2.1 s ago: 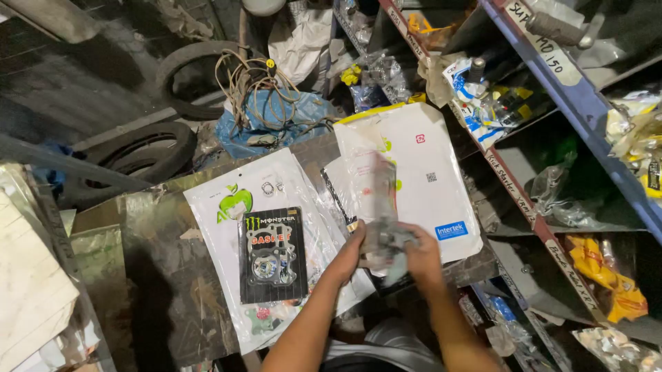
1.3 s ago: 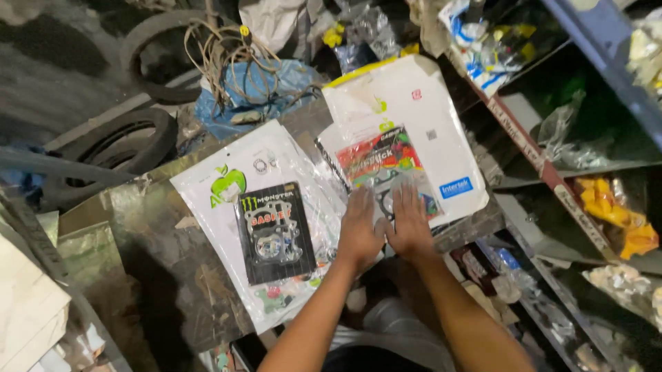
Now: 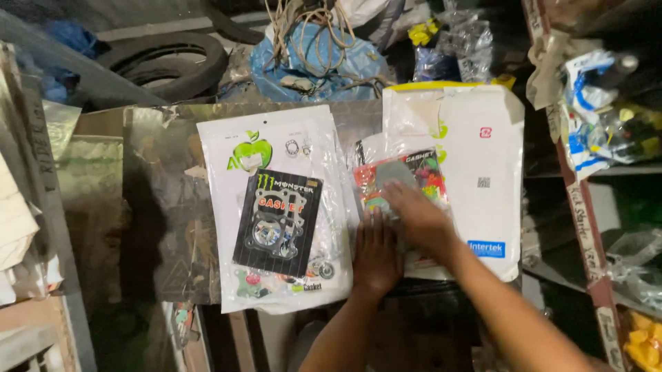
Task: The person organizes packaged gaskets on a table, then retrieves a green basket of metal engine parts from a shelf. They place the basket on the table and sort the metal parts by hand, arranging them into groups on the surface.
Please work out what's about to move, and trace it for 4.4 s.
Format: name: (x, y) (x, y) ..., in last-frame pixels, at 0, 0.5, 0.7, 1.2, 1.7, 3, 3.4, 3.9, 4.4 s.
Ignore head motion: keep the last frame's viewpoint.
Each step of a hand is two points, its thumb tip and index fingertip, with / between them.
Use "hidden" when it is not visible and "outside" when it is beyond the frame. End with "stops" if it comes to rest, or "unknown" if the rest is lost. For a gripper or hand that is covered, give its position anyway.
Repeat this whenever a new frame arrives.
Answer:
red Anti-Stick gasket pack: (403, 205) (409, 212) (407, 205) (414, 213) (412, 217) (302, 239) (275, 247) (277, 230) (277, 230)
small grey wiping cloth: (395, 178) (443, 162) (408, 168) (419, 217) (402, 248) (446, 265) (446, 265) (469, 247) (417, 246)
left hand: (401, 250)/(387, 218) (401, 252)/(392, 216) (399, 248)/(388, 215) (395, 243)/(391, 215) (392, 239)/(389, 214) (269, 257)/(263, 239) (250, 260)/(235, 244) (337, 257)/(343, 239) (409, 238)/(406, 206)
right hand: (384, 215)/(383, 186) (403, 196)/(421, 167) (398, 198)/(399, 177) (415, 221)/(428, 199) (394, 270)/(388, 247) (353, 256)/(358, 239) (330, 271)/(328, 251) (419, 261)/(405, 232) (413, 268)/(407, 237)

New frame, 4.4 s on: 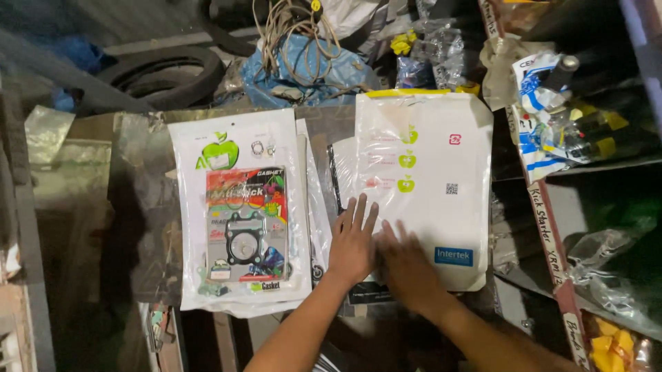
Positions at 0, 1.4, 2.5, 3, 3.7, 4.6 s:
small grey wiping cloth: (385, 246) (465, 203) (398, 235) (440, 240) (429, 218) (388, 180)
white Apple pack with green gasket: (424, 191) (412, 190) (422, 190) (415, 176) (420, 183) (435, 197)
left hand: (377, 237)/(373, 206) (362, 234)/(365, 208) (357, 230)/(373, 178) (353, 240)/(367, 175) (377, 238)/(369, 181) (384, 226)/(372, 193)
right hand: (383, 269)/(378, 237) (443, 218)/(439, 206) (394, 249)/(383, 239) (440, 260)/(435, 258) (404, 237)/(411, 223) (386, 200)/(390, 186)

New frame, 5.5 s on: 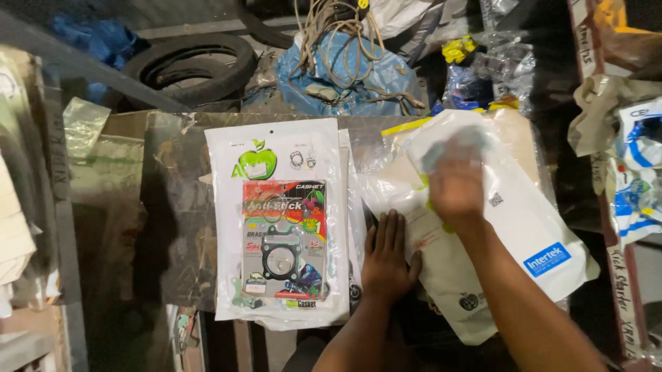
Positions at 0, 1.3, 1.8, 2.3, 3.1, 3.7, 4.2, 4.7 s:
small grey wiping cloth: (455, 148) (405, 224) (395, 180) (485, 281) (561, 333) (505, 316) (465, 304) (460, 250)
white Apple pack with green gasket: (478, 222) (475, 234) (478, 230) (477, 244) (472, 273) (416, 266) (440, 292) (426, 272)
left hand: (419, 252)/(401, 216) (370, 204)/(388, 176) (372, 194)/(378, 162) (378, 225)/(379, 179) (390, 219)/(381, 189) (350, 259)/(367, 257) (368, 303)/(363, 286) (367, 260)/(388, 200)
right hand: (431, 176)/(440, 146) (398, 260)/(386, 236) (379, 210)/(378, 190) (465, 298)/(480, 272) (516, 317)/(527, 315) (384, 340)/(391, 310) (440, 307)/(482, 284) (416, 261)/(443, 238)

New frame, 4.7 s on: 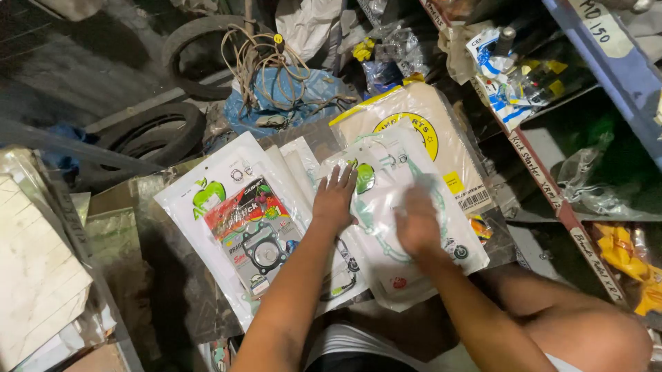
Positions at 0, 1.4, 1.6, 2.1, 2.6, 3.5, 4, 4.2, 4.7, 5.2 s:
small grey wiping cloth: (422, 188) (369, 173) (366, 166) (358, 167) (434, 191) (399, 220) (450, 242) (424, 249) (394, 209) (382, 236)
white Apple pack with green gasket: (403, 215) (403, 212) (404, 212) (408, 210) (408, 215) (414, 216) (407, 214) (408, 209) (384, 176) (382, 172)
left hand: (356, 224)/(355, 171) (349, 210)/(329, 162) (348, 197)/(332, 163) (349, 198)/(332, 162) (359, 224)/(338, 166) (352, 239)/(357, 212) (388, 260)/(361, 208) (386, 251)/(358, 200) (369, 232)/(357, 189) (364, 237)/(355, 188)
right hand: (393, 210)/(407, 186) (363, 197)/(363, 176) (354, 192)/(353, 168) (354, 201)/(348, 173) (417, 224)/(431, 205) (379, 249)/(388, 226) (422, 267)/(438, 238) (405, 283)/(411, 249) (379, 234)/(383, 218) (382, 270)/(374, 241)

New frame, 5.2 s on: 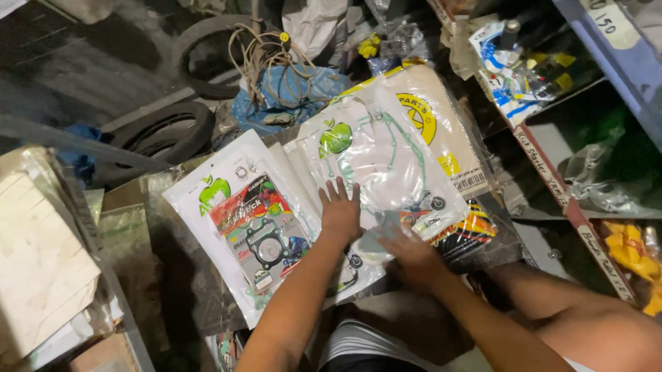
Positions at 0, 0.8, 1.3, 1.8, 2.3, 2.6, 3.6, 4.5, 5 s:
small grey wiping cloth: (383, 232) (414, 209) (441, 190) (467, 194) (422, 163) (338, 195) (348, 216) (395, 206) (464, 191)
white Apple pack with green gasket: (383, 168) (383, 165) (388, 191) (402, 200) (344, 182) (287, 225) (291, 226) (277, 222) (277, 222)
yellow and beige MK Makoto gasket pack: (412, 141) (412, 141) (412, 141) (412, 141) (412, 141) (412, 141) (412, 141) (405, 146) (399, 154)
left hand: (364, 233)/(356, 185) (364, 236)/(358, 188) (365, 223)/(362, 214) (349, 191)/(329, 182) (300, 191)/(278, 179) (246, 234)/(231, 229) (267, 231)/(243, 226) (395, 243)/(389, 212) (378, 241)/(388, 226)
right hand: (382, 266)/(375, 238) (399, 252)/(397, 219) (434, 205)/(452, 182) (450, 202)/(458, 208) (406, 173)/(415, 166) (335, 205)/(342, 209) (338, 223)/(351, 204) (388, 226)/(387, 209) (431, 208)/(450, 194)

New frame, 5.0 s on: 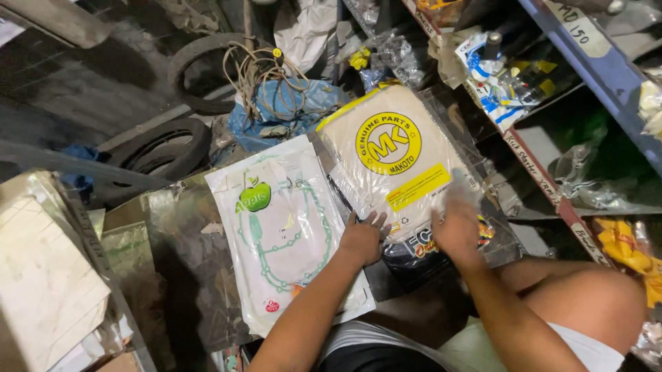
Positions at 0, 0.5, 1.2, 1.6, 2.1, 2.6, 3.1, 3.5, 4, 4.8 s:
small grey wiping cloth: (459, 192) (426, 200) (411, 186) (420, 156) (431, 142) (409, 145) (411, 174) (424, 220) (375, 182) (383, 158)
yellow and beige MK Makoto gasket pack: (395, 160) (396, 159) (393, 160) (394, 153) (396, 155) (394, 155) (392, 152) (418, 196) (414, 196) (414, 193)
left hand: (380, 245)/(388, 231) (376, 245)/(387, 228) (386, 215)/(389, 195) (402, 222)/(377, 185) (400, 221)/(377, 186) (401, 221)/(377, 187) (398, 222)/(376, 185) (401, 254)/(390, 222) (381, 233)/(366, 193) (372, 208)/(369, 189)
right hand: (429, 211)/(447, 196) (410, 211)/(416, 202) (400, 200)/(403, 188) (404, 171)/(412, 152) (401, 155)/(421, 139) (395, 174)/(403, 150) (394, 192)/(401, 171) (425, 239)/(421, 220) (378, 202)/(368, 176) (380, 183)/(372, 159)

